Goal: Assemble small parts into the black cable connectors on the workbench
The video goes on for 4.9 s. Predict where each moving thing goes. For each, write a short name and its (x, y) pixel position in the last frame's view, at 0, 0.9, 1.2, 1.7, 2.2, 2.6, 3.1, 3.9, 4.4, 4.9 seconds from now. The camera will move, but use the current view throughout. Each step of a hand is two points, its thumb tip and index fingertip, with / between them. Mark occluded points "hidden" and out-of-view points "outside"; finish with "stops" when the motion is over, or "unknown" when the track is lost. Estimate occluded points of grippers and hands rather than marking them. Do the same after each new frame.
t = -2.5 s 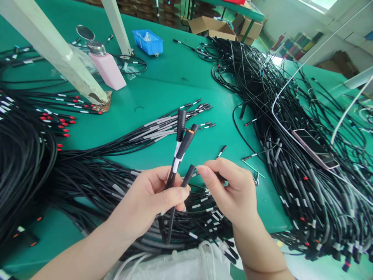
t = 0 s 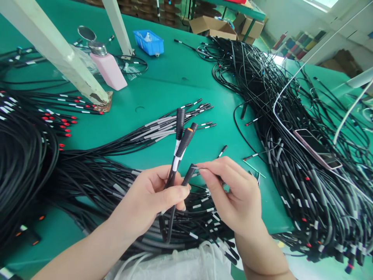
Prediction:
small thin metal hand tool: (216, 176) (222, 165) (222, 168) (220, 171) (220, 172) (220, 172) (221, 173) (225, 171) (222, 172) (216, 168)
left hand: (192, 191)/(180, 194) (191, 193)/(180, 193) (190, 193)/(181, 194) (191, 193)/(179, 196) (191, 193)/(176, 197) (192, 194)/(179, 199) (192, 197)/(176, 202) (195, 192)/(180, 197) stops
right hand: (204, 169)/(194, 172) (209, 158)/(201, 157) (208, 166)/(208, 166) (205, 169)/(206, 174) (204, 168)/(206, 174) (203, 169)/(206, 174) (204, 170)/(206, 174) (207, 168)/(211, 174) (203, 169)/(208, 176) (204, 172)/(214, 172)

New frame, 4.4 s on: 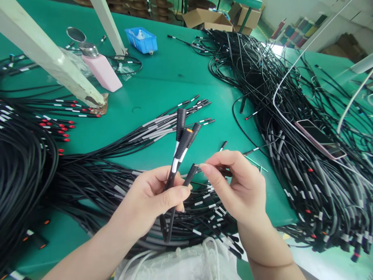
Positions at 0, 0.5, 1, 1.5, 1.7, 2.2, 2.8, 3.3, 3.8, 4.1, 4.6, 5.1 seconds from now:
small thin metal hand tool: (220, 169) (213, 165) (209, 170) (211, 173) (212, 177) (216, 180) (203, 171) (213, 175) (220, 181) (214, 174) (215, 178) (214, 181)
left hand: (195, 193)/(179, 199) (191, 194)/(179, 198) (196, 189)/(191, 188) (198, 199)/(182, 192) (200, 197)/(181, 192) (192, 184)/(190, 194) (194, 188)/(184, 190) (193, 185)/(189, 194) (192, 183)/(191, 203) (194, 186)/(189, 200) (189, 184)/(190, 209) (188, 183)/(188, 211)
right hand: (201, 167)/(206, 173) (201, 170)/(212, 170) (193, 178)/(191, 178) (192, 182)/(188, 173) (192, 183)/(187, 179) (197, 187)/(192, 183) (194, 182)/(192, 168) (195, 182)/(189, 173) (196, 186)/(189, 185) (194, 187)/(192, 175) (192, 187)/(189, 181) (194, 189)/(190, 186)

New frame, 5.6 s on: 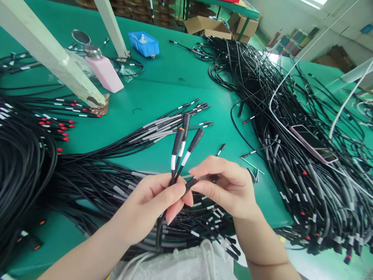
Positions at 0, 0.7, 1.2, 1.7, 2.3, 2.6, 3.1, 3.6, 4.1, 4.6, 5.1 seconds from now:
black branched cable with connectors and white labels: (174, 174) (173, 175) (173, 175) (174, 175) (173, 174) (174, 173) (175, 174) (175, 173) (174, 173) (164, 172) (174, 174)
small thin metal hand tool: (210, 178) (209, 172) (210, 176) (212, 178) (210, 171) (213, 177) (216, 180) (214, 178) (214, 169) (207, 166) (209, 158)
left hand: (189, 182)/(187, 207) (189, 182)/(184, 201) (189, 184)/(185, 203) (188, 183)/(185, 202) (191, 184)/(188, 199) (188, 184)/(184, 200) (189, 181)/(190, 204) (189, 181)/(188, 203) (191, 183)/(188, 201) (193, 192)/(174, 192) (196, 190)/(181, 198)
right hand: (192, 189)/(189, 179) (201, 177)/(193, 170) (191, 188)/(190, 176) (193, 187)/(190, 179) (202, 177)/(191, 171) (195, 182)/(190, 178) (196, 186)/(190, 184) (194, 187)/(191, 179) (201, 180)/(203, 167) (200, 175)/(200, 162) (210, 162)/(197, 161)

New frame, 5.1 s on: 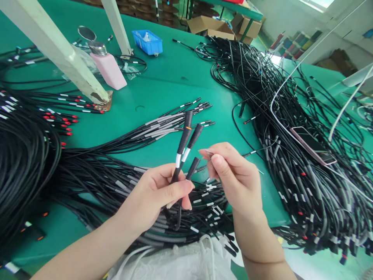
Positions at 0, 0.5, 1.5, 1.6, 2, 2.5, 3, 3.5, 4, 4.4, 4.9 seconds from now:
black branched cable with connectors and white labels: (177, 170) (172, 169) (173, 170) (175, 171) (175, 170) (174, 172) (172, 171) stops
small thin metal hand tool: (211, 154) (214, 169) (213, 177) (213, 173) (219, 166) (213, 177) (216, 172) (209, 185) (215, 172) stops
left hand: (197, 185)/(183, 192) (193, 180)/(179, 188) (194, 180)/(183, 190) (193, 182)/(183, 190) (195, 181)/(180, 188) (195, 183)/(180, 190) (193, 181)/(176, 191) (192, 181)/(175, 188) (194, 181)/(172, 190) stops
right hand: (212, 158)/(200, 156) (198, 168)/(203, 171) (201, 173)/(199, 177) (204, 169)/(202, 174) (212, 166)/(211, 169) (205, 170)/(201, 175) (209, 170)/(204, 171) (201, 177)/(192, 177) (202, 169)/(198, 170) (198, 172)/(197, 177) (202, 168)/(199, 172)

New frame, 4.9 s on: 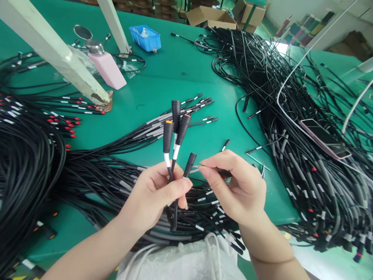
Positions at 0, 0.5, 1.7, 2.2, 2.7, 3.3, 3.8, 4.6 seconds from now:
small thin metal hand tool: (219, 170) (217, 175) (217, 177) (218, 174) (219, 174) (224, 166) (219, 159) (217, 179)
left hand: (194, 181)/(174, 191) (195, 181)/(178, 190) (197, 183)/(182, 191) (197, 185)/(180, 193) (196, 183)/(178, 194) (202, 191)/(179, 196) (197, 181)/(183, 191) (197, 183)/(185, 189)
right hand: (204, 167)/(201, 172) (200, 174)/(201, 178) (202, 170)/(207, 180) (204, 167)/(209, 178) (205, 169)/(210, 179) (211, 164)/(209, 168) (209, 160)/(212, 161) (194, 177)/(202, 186)

